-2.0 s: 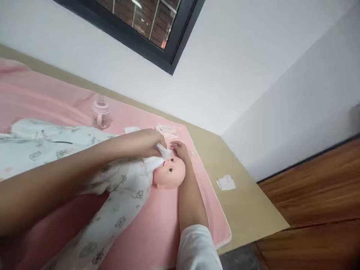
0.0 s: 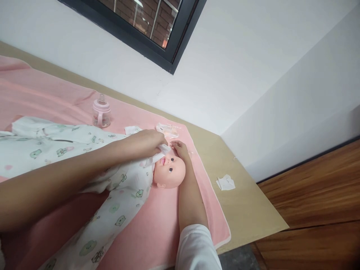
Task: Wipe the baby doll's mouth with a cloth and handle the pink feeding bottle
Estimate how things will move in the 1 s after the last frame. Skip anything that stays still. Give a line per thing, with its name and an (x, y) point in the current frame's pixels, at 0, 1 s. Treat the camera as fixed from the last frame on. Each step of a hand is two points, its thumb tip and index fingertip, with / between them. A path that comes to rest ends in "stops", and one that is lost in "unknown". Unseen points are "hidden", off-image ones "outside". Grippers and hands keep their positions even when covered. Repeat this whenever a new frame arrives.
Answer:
white wiping cloth: (163, 150) (163, 159)
left hand: (158, 150)/(157, 153) (157, 159)/(164, 163)

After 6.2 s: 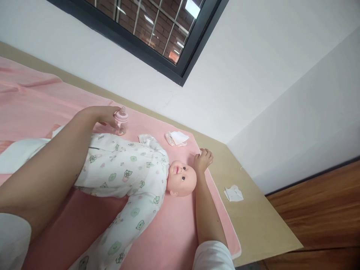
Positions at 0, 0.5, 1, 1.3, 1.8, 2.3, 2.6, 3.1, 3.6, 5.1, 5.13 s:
pink feeding bottle: (120, 121) (121, 122) (121, 122) (122, 122) (122, 121) (142, 104) (170, 131) (176, 141) (179, 143) (203, 158) (203, 158)
clear bottle cap: (198, 156) (198, 156) (198, 156) (195, 157) (195, 157) (204, 154) (217, 140) (211, 145) (212, 145) (211, 152) (211, 152)
right hand: (200, 155)/(200, 149) (195, 156)/(197, 154) (192, 161)/(192, 150) (192, 157)/(196, 150) (190, 159)/(196, 150) (195, 151)/(202, 148) (204, 136)/(207, 127) (185, 142)/(198, 122) (184, 158)/(199, 120) (201, 157)/(213, 147) (201, 157)/(213, 147)

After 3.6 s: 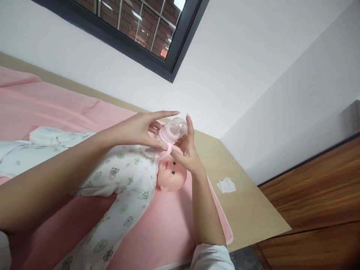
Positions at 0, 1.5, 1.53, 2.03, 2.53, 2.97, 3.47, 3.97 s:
pink feeding bottle: (165, 137) (195, 153) stops
clear bottle cap: (178, 127) (201, 146) stops
left hand: (166, 148)/(177, 112) (165, 267)/(173, 251) (163, 268)/(173, 252) (156, 267)/(181, 257) (148, 268)/(183, 244) outside/(182, 246) outside/(183, 246) (148, 261)/(182, 243)
right hand: (169, 150)/(184, 113) (193, 152)/(205, 142) stops

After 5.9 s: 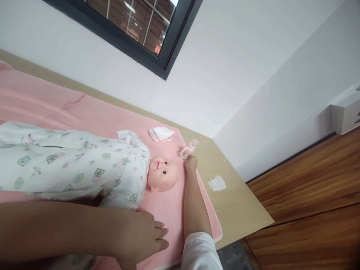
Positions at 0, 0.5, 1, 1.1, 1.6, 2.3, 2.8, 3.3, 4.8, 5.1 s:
left hand: (133, 262)/(171, 244) (135, 267)/(171, 243) outside/(172, 244) (137, 269)/(172, 243) (134, 266)/(172, 244) (138, 261)/(170, 244) (135, 258)/(169, 243) (132, 261)/(169, 242) (131, 264)/(170, 244) (140, 262)/(173, 240)
right hand: (190, 159)/(187, 157) (190, 159)/(187, 157) (190, 159)/(188, 156) (190, 159)/(187, 157) (190, 159)/(188, 156) (190, 159)/(187, 156) (190, 159)/(188, 156) (190, 159)/(188, 156) (192, 145)/(200, 141) (191, 143)/(200, 140)

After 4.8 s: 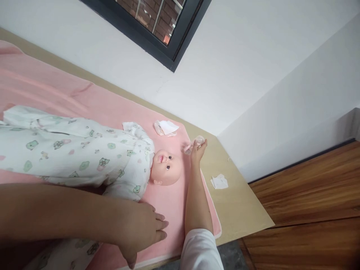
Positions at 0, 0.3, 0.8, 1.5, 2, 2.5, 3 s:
pink feeding bottle: (193, 147) (195, 145) (184, 126) (157, 128) (154, 131) stops
clear bottle cap: (200, 141) (201, 140) (203, 120) (176, 126) (172, 131) (170, 134) (173, 129)
left hand: (132, 252)/(170, 237) (141, 251)/(173, 233) (170, 131)/(171, 119) (148, 134)/(165, 120) (137, 135)/(156, 132) unknown
right hand: (197, 141)/(206, 139) (196, 140)/(206, 137) (191, 123)/(206, 110) (157, 136)/(180, 107) (156, 140)/(168, 115) (156, 141)/(166, 120) (158, 138)/(171, 114)

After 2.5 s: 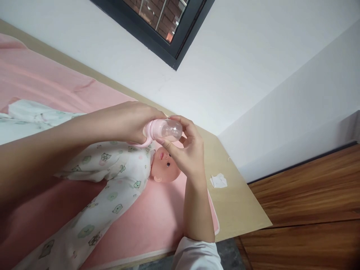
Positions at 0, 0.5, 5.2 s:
pink feeding bottle: (156, 127) (156, 126) (105, 105)
clear bottle cap: (172, 130) (175, 126) (184, 149)
right hand: (158, 137)/(169, 116) (160, 133)/(173, 111) (168, 143)/(166, 146)

